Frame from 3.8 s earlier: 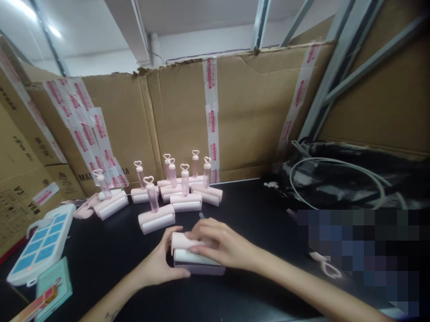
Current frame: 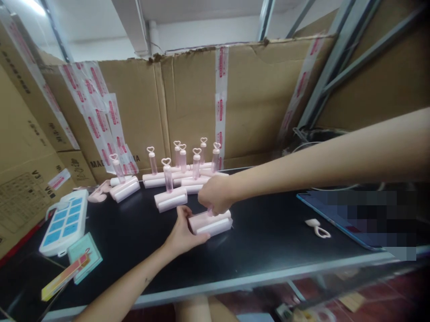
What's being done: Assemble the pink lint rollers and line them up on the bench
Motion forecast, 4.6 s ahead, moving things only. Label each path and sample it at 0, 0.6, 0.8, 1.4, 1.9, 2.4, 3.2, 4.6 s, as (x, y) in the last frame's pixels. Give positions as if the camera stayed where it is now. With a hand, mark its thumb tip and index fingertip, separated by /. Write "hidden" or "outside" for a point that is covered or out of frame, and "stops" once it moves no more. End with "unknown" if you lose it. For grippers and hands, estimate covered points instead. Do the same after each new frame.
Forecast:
pink lint roller with socket: (210, 223) (211, 224) (212, 225) (226, 225) (230, 227) (225, 231) (225, 231) (231, 240)
translucent pink handle tube: (211, 209) (214, 204) (214, 204) (220, 211) (220, 204) (219, 205) (220, 207) (226, 214)
pink heart-loop cap: (318, 229) (318, 229) (318, 229) (277, 201) (231, 177) (227, 180) (225, 185) (222, 188)
left hand: (207, 234)/(191, 215) (207, 236)/(191, 216) (207, 240)/(191, 209) (238, 195)/(233, 198) (203, 179)/(229, 204) (208, 180)/(226, 205) (217, 178)/(221, 198) (216, 184)/(219, 209)
right hand: (219, 215)/(219, 213) (184, 181)/(192, 182) (232, 177)/(228, 177) (285, 207)/(271, 206) (222, 183)/(225, 180) (220, 186)/(214, 185) (213, 190)/(214, 196) (210, 182)/(195, 185)

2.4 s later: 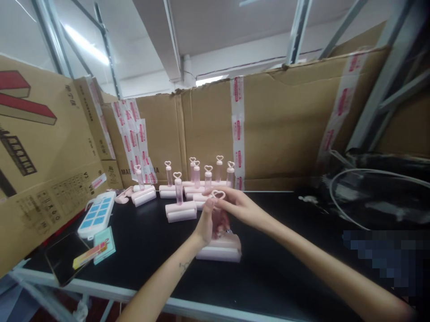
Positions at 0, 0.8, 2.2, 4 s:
pink lint roller with socket: (219, 248) (217, 247) (222, 259) (245, 188)
translucent pink handle tube: (218, 222) (218, 224) (220, 231) (248, 176)
pink heart-loop cap: (218, 197) (215, 201) (218, 206) (251, 162)
pink lint roller with heart handle: (181, 211) (181, 211) (181, 211) (177, 199)
left hand: (207, 196)/(225, 224) (215, 195)/(220, 215) (211, 200)/(217, 226) (173, 204)/(166, 189)
right hand: (212, 202)/(212, 201) (207, 204)/(210, 212) (208, 198)/(197, 199) (249, 189)/(247, 179)

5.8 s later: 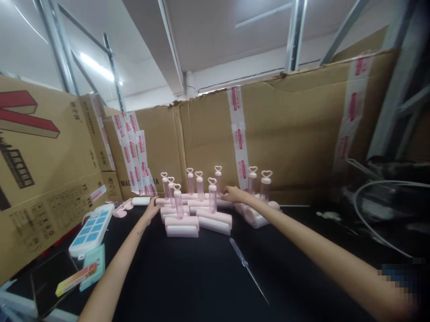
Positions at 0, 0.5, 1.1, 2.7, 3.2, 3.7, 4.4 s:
pink lint roller with socket: (249, 207) (249, 207) (249, 207) (249, 207) (249, 207) (255, 208) (236, 220)
translucent pink handle tube: (252, 186) (252, 186) (252, 186) (252, 186) (252, 186) (253, 191) (232, 200)
pink heart-loop cap: (253, 172) (253, 172) (253, 172) (253, 172) (253, 172) (255, 176) (230, 178)
pink lint roller with heart handle: (175, 213) (175, 213) (171, 212) (164, 211) stops
pink lint roller with heart handle: (182, 227) (182, 227) (181, 226) (166, 220) stops
pink lint roller with heart handle: (214, 221) (214, 221) (229, 215) (215, 209) (221, 210) stops
pink lint roller with heart handle: (263, 214) (263, 214) (263, 214) (245, 225) (198, 219) stops
left hand: (159, 197)/(159, 196) (160, 193)/(155, 189) (176, 231)/(172, 207) (161, 225)/(156, 211) (161, 211)/(151, 203) (153, 199)/(161, 200) (160, 210)/(150, 197)
right hand: (220, 190)/(220, 188) (223, 194)/(224, 191) (241, 218)/(236, 206) (259, 229)/(263, 217) (227, 204)/(228, 194) (260, 203)/(263, 199) (237, 213)/(242, 208)

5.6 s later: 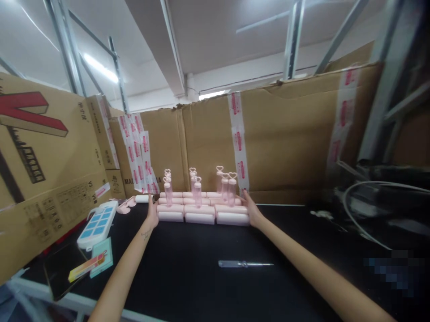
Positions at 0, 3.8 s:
left hand: (152, 194)/(166, 197) (155, 200)/(156, 199)

